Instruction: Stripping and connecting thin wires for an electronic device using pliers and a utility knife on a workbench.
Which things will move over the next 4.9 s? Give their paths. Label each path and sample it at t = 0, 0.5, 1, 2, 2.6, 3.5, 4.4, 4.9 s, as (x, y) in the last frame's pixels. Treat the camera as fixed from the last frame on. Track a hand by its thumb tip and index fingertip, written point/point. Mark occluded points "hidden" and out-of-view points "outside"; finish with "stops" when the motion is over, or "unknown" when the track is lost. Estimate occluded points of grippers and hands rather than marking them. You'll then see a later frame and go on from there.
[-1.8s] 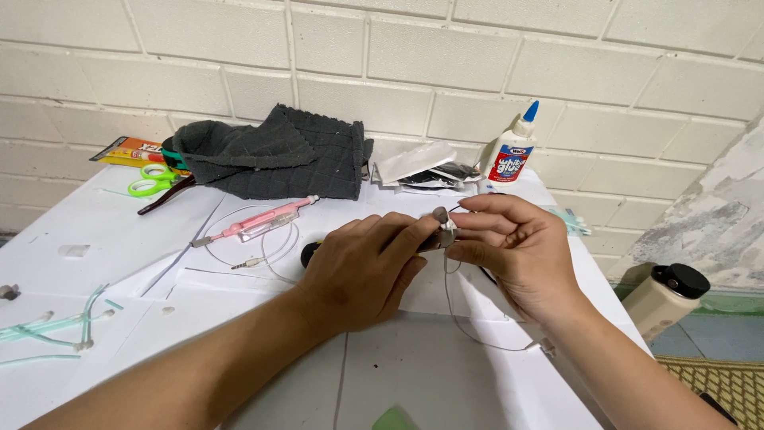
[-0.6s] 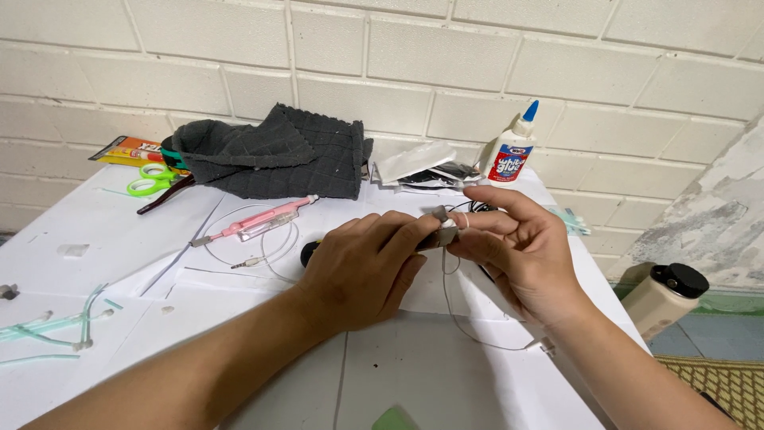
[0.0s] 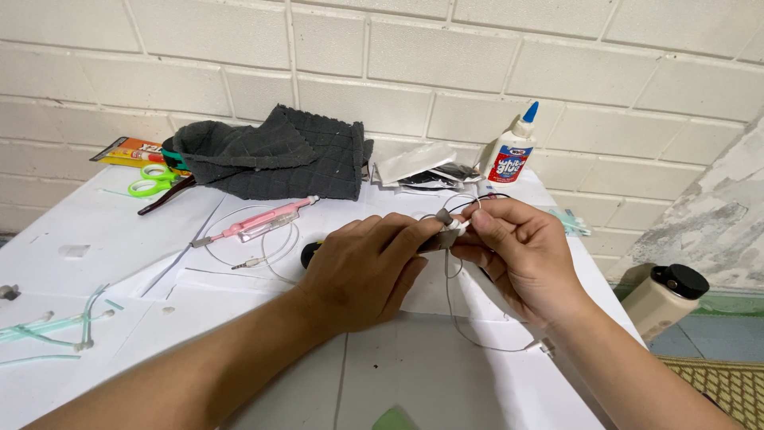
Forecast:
right hand: (477, 214)/(464, 212) (466, 237)/(460, 222) (471, 239)/(466, 214) (471, 218)/(465, 209) (472, 219)/(457, 217) (460, 243)/(450, 221) stops

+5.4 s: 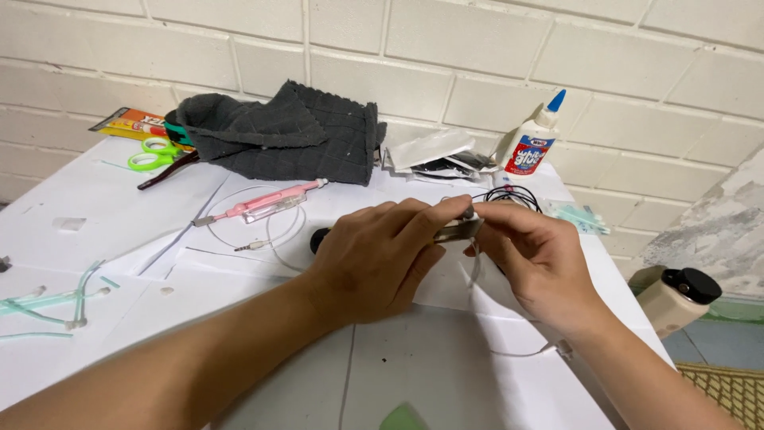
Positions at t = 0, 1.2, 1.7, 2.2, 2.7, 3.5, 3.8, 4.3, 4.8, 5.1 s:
white wired earphones: (476, 251) (483, 254) (480, 257) (486, 259) (487, 259) (477, 259) stops
left hand: (437, 247)/(464, 204) (431, 239)/(464, 208) (432, 241)/(461, 211) (435, 249)/(466, 217) (435, 249)/(467, 217) (439, 250)/(466, 218) (442, 252)/(468, 209) (435, 252)/(465, 217) stops
right hand: (482, 230)/(463, 211) (486, 224)/(466, 213) (477, 223)/(461, 212) (476, 226)/(466, 219) (488, 227)/(469, 218) (477, 234)/(464, 216) (474, 237)/(466, 219) (465, 237)/(456, 246) (468, 237)/(454, 237) (474, 234)/(457, 247)

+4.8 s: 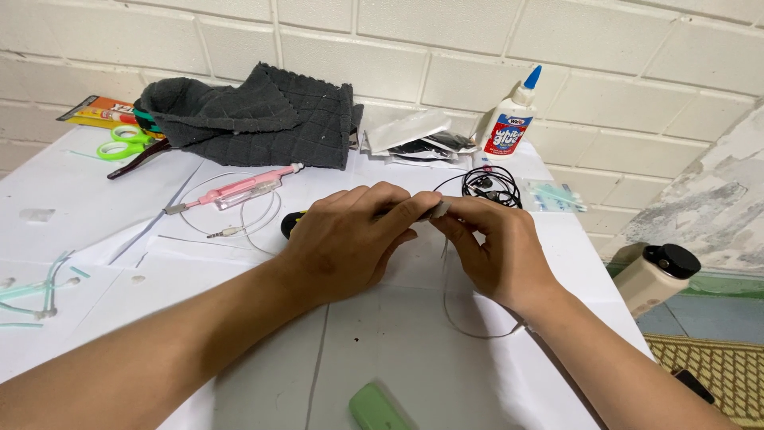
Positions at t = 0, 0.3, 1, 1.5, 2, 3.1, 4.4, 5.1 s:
white wired earphones: (445, 242) (446, 241) (447, 239) (447, 240) (447, 240) (453, 238) (464, 221) (461, 226)
right hand: (440, 216)/(427, 216) (446, 213)/(431, 226) (449, 211)/(436, 215) (459, 213)/(437, 216) (454, 212)/(443, 229) (460, 204)/(441, 225) (464, 187)/(439, 205) (456, 196)/(442, 223)

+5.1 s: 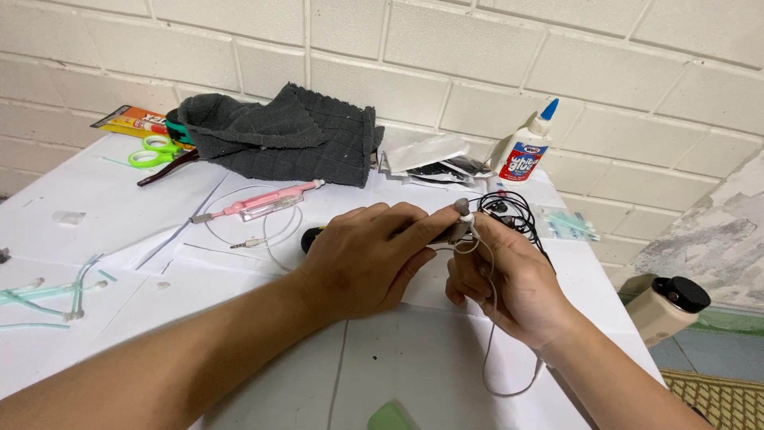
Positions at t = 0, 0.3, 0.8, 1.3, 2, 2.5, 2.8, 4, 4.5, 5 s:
white wired earphones: (480, 251) (477, 253) (475, 251) (477, 251) (476, 254) (474, 258) (475, 258) (466, 264) (467, 264) (462, 267)
right hand: (475, 221)/(460, 247) (475, 223)/(446, 241) (472, 222)/(446, 240) (473, 225)/(453, 241) (476, 233)/(455, 248) (470, 234)/(464, 260) (472, 236)/(457, 259) (462, 242)/(442, 246) (461, 246)/(452, 232) (472, 242)/(453, 228)

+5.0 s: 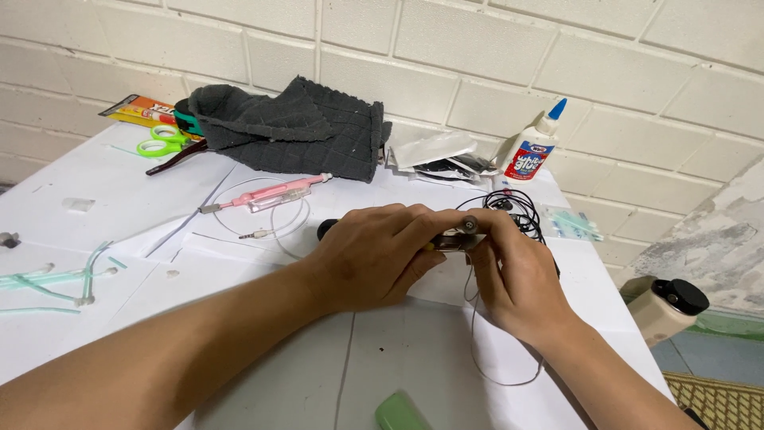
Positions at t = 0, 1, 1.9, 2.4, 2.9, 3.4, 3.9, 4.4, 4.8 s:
black and yellow utility knife: (399, 236) (397, 233) (395, 232) (380, 211) (390, 234) (390, 234) (391, 233) (391, 233) (377, 221)
left hand: (438, 252)/(463, 218) (441, 245)/(459, 216) (440, 246)/(453, 214) (416, 204)/(434, 168) (436, 246)/(451, 198) (432, 243)/(454, 204) (432, 239)/(456, 207) (438, 240)/(463, 215) (431, 226)/(450, 197)
right hand: (481, 238)/(463, 224) (483, 233)/(464, 220) (492, 231)/(473, 209) (484, 228)/(467, 215) (485, 237)/(463, 220) (481, 238)/(457, 221) (469, 239)/(456, 227) (465, 240)/(458, 243) (457, 246)/(454, 256)

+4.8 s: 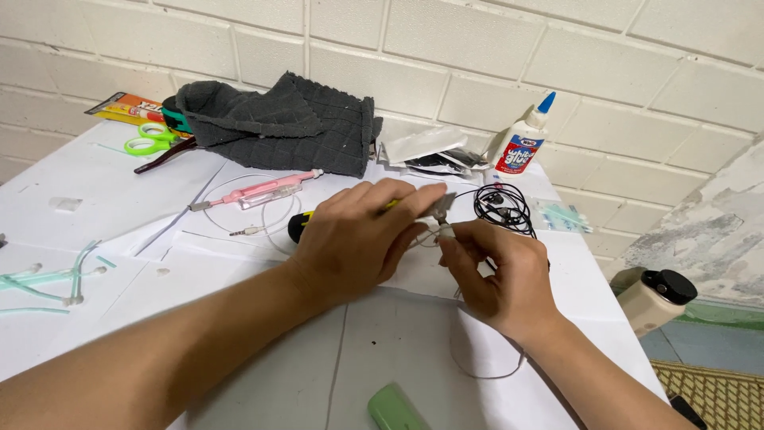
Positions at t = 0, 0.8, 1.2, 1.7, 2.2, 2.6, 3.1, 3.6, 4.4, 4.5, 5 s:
black and yellow utility knife: (368, 215) (375, 227) (380, 230) (361, 207) (334, 215) (313, 195) (300, 200) stops
white wired earphones: (451, 257) (447, 260) (451, 266) (454, 264) (484, 237) (473, 238) (462, 241) (444, 259) (453, 256) (454, 255) (395, 183)
left hand: (422, 219)/(441, 190) (411, 230)/(420, 219) (414, 247)/(415, 225) (401, 207)/(401, 200) (357, 229)/(369, 213) (349, 202)/(360, 173) (374, 197)/(358, 170) (436, 225)/(438, 227) (435, 229)/(438, 223) (436, 230)/(437, 222) (379, 167)/(393, 206)
right hand: (448, 239)/(445, 249) (444, 244)/(439, 255) (451, 251)/(446, 271) (460, 238)/(444, 266) (500, 207)/(480, 205) (487, 209)/(478, 192) (469, 214)/(470, 191) (446, 234)/(440, 222) (445, 235)/(439, 239) (444, 233)/(438, 237) (568, 188)/(510, 216)

